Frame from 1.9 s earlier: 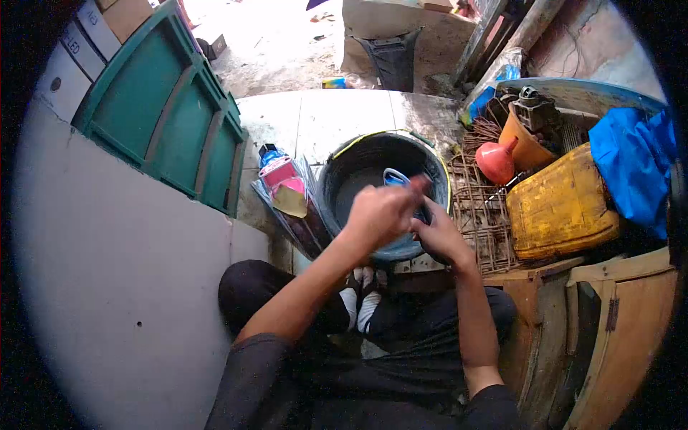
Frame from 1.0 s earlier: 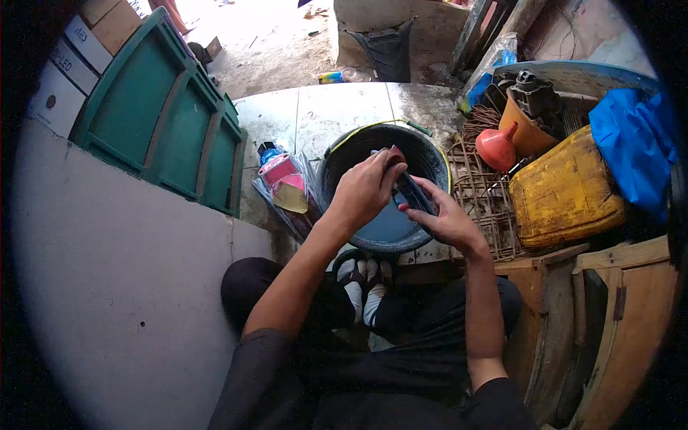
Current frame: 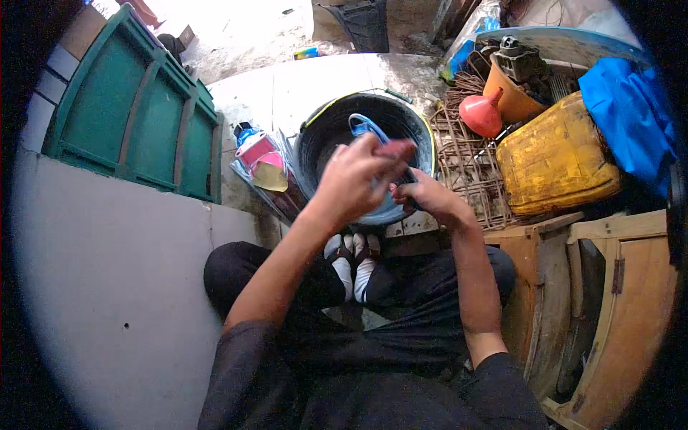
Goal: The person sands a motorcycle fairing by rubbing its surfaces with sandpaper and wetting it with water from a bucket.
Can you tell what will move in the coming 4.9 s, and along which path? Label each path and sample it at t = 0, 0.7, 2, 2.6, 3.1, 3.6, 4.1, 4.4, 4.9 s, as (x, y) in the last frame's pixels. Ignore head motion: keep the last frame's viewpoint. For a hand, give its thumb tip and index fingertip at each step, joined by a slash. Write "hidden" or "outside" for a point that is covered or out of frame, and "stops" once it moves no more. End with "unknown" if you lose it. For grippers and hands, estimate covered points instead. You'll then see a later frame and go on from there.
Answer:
blue plastic motorcycle fairing: (378, 142) (384, 134) (400, 148) (391, 141) (400, 143) (406, 139) (393, 141) stops
folded reddish-brown sandpaper: (399, 149) (396, 136) (386, 126) (398, 144) (376, 118) (397, 128) (419, 172) stops
left hand: (396, 163)/(393, 154) (390, 148)/(386, 133) (391, 151)/(399, 123) (396, 161)/(404, 134) (388, 146)/(393, 117) (392, 149)/(400, 122) (405, 186)/(423, 166) (399, 184)/(420, 165) (402, 189)/(417, 167)
right hand: (391, 192)/(382, 181) (387, 185)/(385, 183) (396, 184)/(392, 179) (393, 181)/(389, 176) (398, 178)/(391, 177) (452, 128)/(389, 156) (467, 129)/(399, 149) (464, 127)/(397, 148) (460, 130)/(398, 149)

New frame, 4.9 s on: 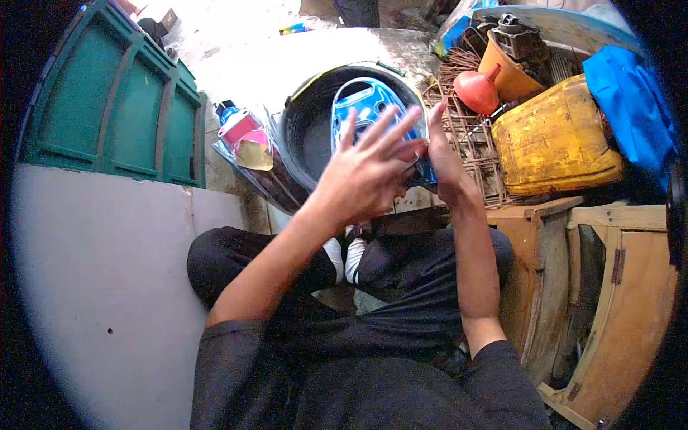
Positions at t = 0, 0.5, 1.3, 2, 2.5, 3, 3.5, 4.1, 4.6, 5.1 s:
blue plastic motorcycle fairing: (383, 116) (398, 124) (396, 118) (382, 107) (395, 113) (396, 92) (376, 96) (387, 92) (374, 101) (403, 91)
folded reddish-brown sandpaper: (411, 149) (388, 116) (379, 100) (413, 143) (363, 83) (363, 81) (393, 106) (385, 102) (303, 76) (355, 70)
left hand: (396, 165)/(413, 141) (389, 150)/(402, 122) (390, 131)/(398, 107) (394, 163)/(416, 136) (379, 117)/(384, 90) (367, 103)/(368, 73) (378, 116)/(386, 90) (373, 110)/(377, 86) (316, 81)/(309, 66) (351, 91)/(354, 66)
right hand: (460, 103)/(391, 123) (442, 101)/(372, 126) (442, 103)/(379, 120) (459, 102)/(388, 118) (450, 104)/(374, 124) (426, 105)/(382, 117) (423, 109)/(384, 115) (438, 103)/(385, 123) (418, 110)/(372, 151) (424, 107)/(389, 133)

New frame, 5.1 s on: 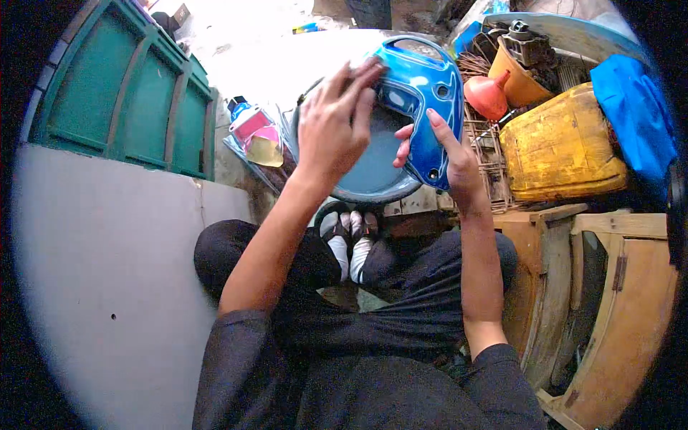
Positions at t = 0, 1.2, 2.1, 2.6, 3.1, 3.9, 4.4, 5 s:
blue plastic motorcycle fairing: (415, 92) (405, 124) (409, 116) (405, 123) (404, 125) (401, 127) (399, 122) (384, 111)
folded reddish-brown sandpaper: (370, 71) (364, 47) (355, 68) (357, 65) (363, 57) (362, 63) (349, 48) (332, 55)
left hand: (365, 91)/(368, 66) (365, 82)/(359, 46) (370, 99)/(366, 65) (369, 95)/(366, 58) (383, 97)/(384, 55) (392, 105)/(379, 58) (379, 87)/(364, 45) (357, 76)/(357, 78)
right hand: (435, 109)/(400, 133) (435, 110)/(423, 106) (442, 108)/(427, 103) (431, 120)/(434, 87) (425, 125)/(418, 110) (421, 125)/(416, 110) (423, 126)/(416, 114) (395, 140)/(393, 117)

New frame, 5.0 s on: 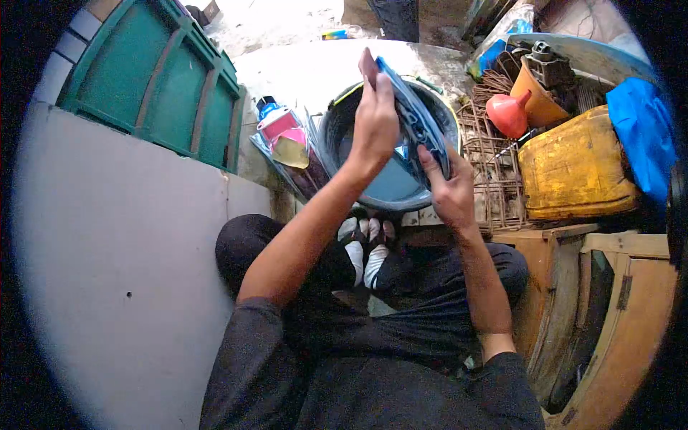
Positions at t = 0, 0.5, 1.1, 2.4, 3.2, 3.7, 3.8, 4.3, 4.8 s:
blue plastic motorcycle fairing: (415, 123) (399, 128) (395, 130) (404, 129) (409, 131) (398, 132) (406, 126) (418, 119) (392, 131)
folded reddish-brown sandpaper: (369, 66) (352, 69) (349, 72) (365, 98) (376, 87) (354, 71) (353, 73) (360, 79) (353, 83)
left hand: (393, 88)/(390, 89) (352, 73)/(377, 85) (361, 83)/(389, 98) (359, 89)/(391, 101) (356, 85)/(378, 88) (334, 73)/(356, 65) (340, 72)/(355, 61) (374, 82)/(368, 75) (366, 87)/(386, 89)
right hand: (424, 151)/(423, 129) (408, 164)/(407, 132) (407, 164)/(406, 134) (406, 163)/(405, 130) (409, 162)/(408, 134) (414, 159)/(412, 136) (422, 157)/(420, 134) (427, 153)/(428, 123) (413, 175)/(405, 133)

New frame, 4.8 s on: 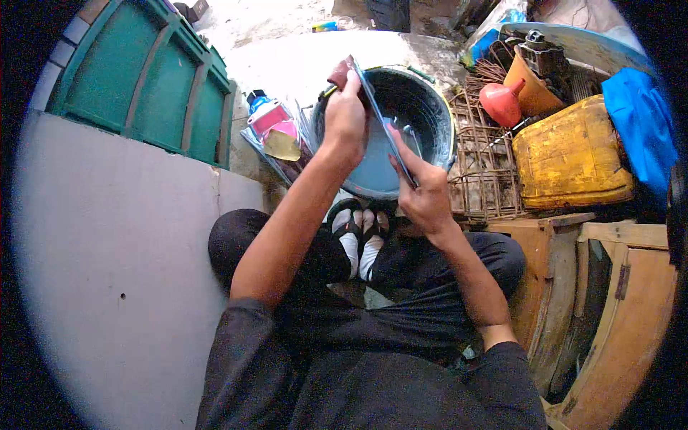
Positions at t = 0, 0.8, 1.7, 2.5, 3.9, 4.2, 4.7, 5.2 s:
blue plastic motorcycle fairing: (383, 120) (383, 121) (393, 111) (412, 119) (415, 124) (420, 117) (418, 112) (424, 104)
folded reddish-brown sandpaper: (342, 73) (339, 73) (356, 89) (332, 58) (390, 88) (398, 88) (357, 43) (413, 112)
left hand: (356, 76)/(376, 78) (342, 62)/(362, 58) (347, 73)/(369, 69) (341, 72)/(345, 67) (395, 96)/(383, 70) (405, 101)/(382, 65) (397, 81)/(377, 52) (421, 128)/(406, 78)
right hand: (406, 165)/(396, 121) (415, 172)/(394, 123) (414, 169)/(393, 122) (433, 129)/(427, 117) (423, 142)/(418, 130) (430, 137)/(424, 125) (442, 137)/(437, 125) (434, 136)/(430, 121)

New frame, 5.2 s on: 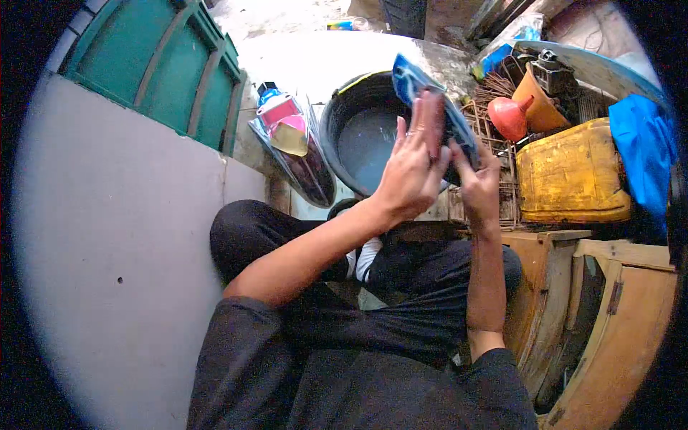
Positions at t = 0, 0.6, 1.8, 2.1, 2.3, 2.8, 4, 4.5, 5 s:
blue plastic motorcycle fairing: (441, 112) (427, 128) (436, 128) (440, 126) (437, 119) (435, 114) (432, 108) (434, 116) (438, 104)
folded reddish-brown sandpaper: (431, 118) (377, 52) (423, 99) (397, 84) (440, 108) (419, 111) (407, 101) (390, 76) (425, 116)
left hand: (437, 135)/(427, 85) (402, 94)/(398, 67) (420, 117)/(420, 80) (417, 112)/(414, 76) (430, 132)/(430, 92) (432, 143)/(427, 99) (433, 131)/(419, 96) (411, 94)/(416, 94) (433, 134)/(423, 90)
right hand: (448, 144)/(445, 128) (435, 153)/(433, 126) (449, 142)/(436, 137) (453, 142)/(449, 129) (456, 140)/(446, 127) (447, 138)/(440, 131) (439, 141)/(436, 131) (443, 142)/(442, 130) (454, 135)/(444, 128)

